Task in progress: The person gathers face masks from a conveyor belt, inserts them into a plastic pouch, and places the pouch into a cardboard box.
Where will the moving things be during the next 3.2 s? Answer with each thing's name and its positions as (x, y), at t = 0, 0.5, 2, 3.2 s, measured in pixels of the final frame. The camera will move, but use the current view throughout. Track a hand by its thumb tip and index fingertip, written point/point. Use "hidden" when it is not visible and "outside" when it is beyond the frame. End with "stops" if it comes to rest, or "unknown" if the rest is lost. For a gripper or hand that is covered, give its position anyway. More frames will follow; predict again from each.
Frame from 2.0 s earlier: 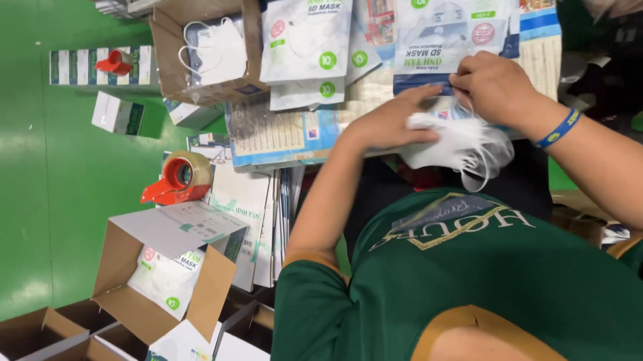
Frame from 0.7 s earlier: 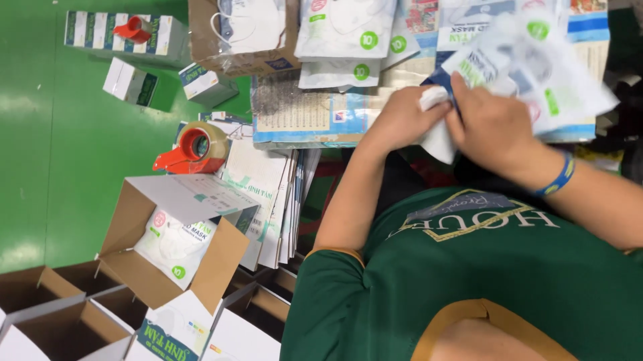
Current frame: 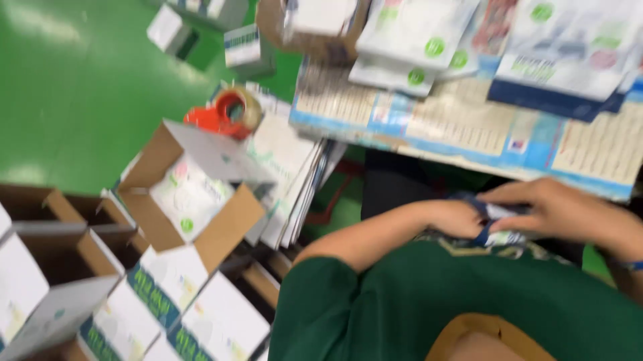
white and blue mask pouch: (499, 225) (483, 192) (399, 36) (399, 36)
stack of white face masks: hidden hidden outside (487, 133)
left hand: (497, 237)/(501, 226) (481, 166)/(479, 139) outside (456, 134)/(456, 86)
right hand: (497, 227)/(484, 189) (498, 175)/(492, 163) outside (462, 148)/(460, 135)

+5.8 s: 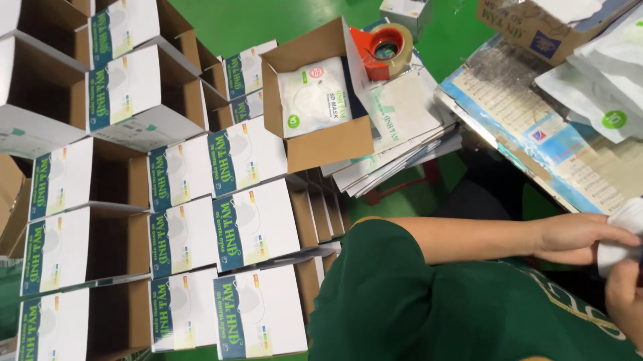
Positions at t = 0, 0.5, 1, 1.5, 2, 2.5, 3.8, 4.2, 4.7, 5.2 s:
stack of white face masks: (623, 236) hidden hidden hidden hidden hidden outside hidden hidden hidden
white and blue mask pouch: hidden hidden (620, 281) (612, 302) (631, 319) outside outside outside outside outside

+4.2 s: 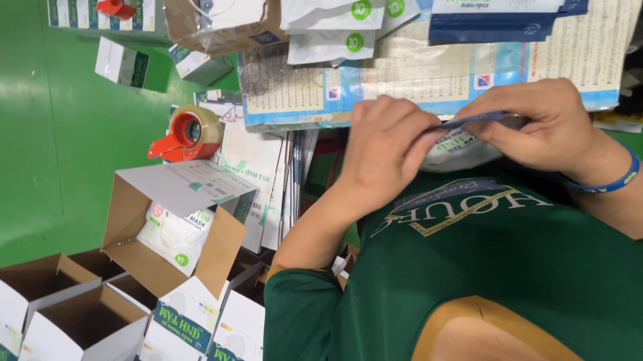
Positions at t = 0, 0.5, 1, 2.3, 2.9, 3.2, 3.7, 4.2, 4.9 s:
white and blue mask pouch: (465, 143) (434, 108) outside hidden hidden hidden outside stops
stack of white face masks: hidden hidden hidden (434, 48) (423, 70) (430, 85) (396, 196) (467, 100) (421, 52)
white and blue mask pouch: (492, 16) (492, 16) (492, 16) (492, 16) (492, 16) (492, 16) (492, 16) outside outside
left hand: (442, 138)/(435, 118) (397, 63)/(370, 68) outside (416, 82)/(397, 33) (415, 86)/(392, 42) (413, 82)/(399, 49) (414, 116)/(410, 104) (465, 90)/(462, 23) (412, 34)/(412, 26)
right hand: (479, 124)/(471, 115) (465, 52)/(453, 43) outside (451, 80)/(441, 51) (421, 79)/(425, 57) (430, 85)/(425, 62) (486, 40)/(480, 30) (482, 14)/outside (446, 15)/outside

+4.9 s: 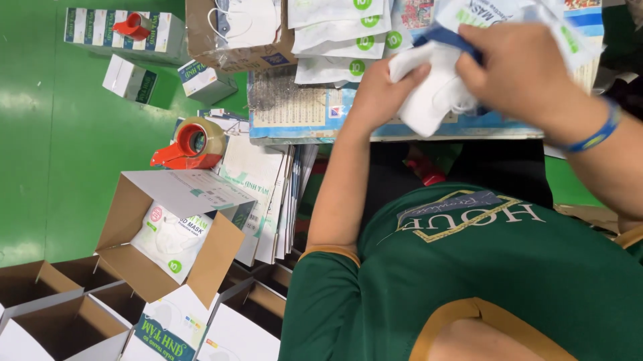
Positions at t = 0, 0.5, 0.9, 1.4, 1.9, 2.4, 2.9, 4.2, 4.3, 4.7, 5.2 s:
white and blue mask pouch: (507, 25) (484, 112) (491, 167) (420, 69) (325, 9) stops
stack of white face masks: hidden hidden hidden hidden outside outside (448, 81) (481, 142) (478, 136) (445, 101) hidden
white and blue mask pouch: hidden outside outside outside outside outside outside (471, 39) (468, 31) (550, 50) (466, 80)
left hand: (427, 72)/(426, 65) (452, 145)/(466, 146) (456, 170)/(463, 154) (385, 16)/outside outside outside (408, 97)/(412, 39) (475, 134)/(477, 101) (470, 125)/(469, 92) (438, 91)/(447, 66) (457, 113)/(465, 97)
right hand: (461, 58)/(462, 37) (437, 175)/(414, 146) (474, 163)/(470, 152) (449, 20)/(453, 24) outside outside (470, 91)/(461, 70) (486, 50)/(478, 31) (490, 40)/(477, 30) (489, 61)/(485, 47) (449, 128)/(435, 97)

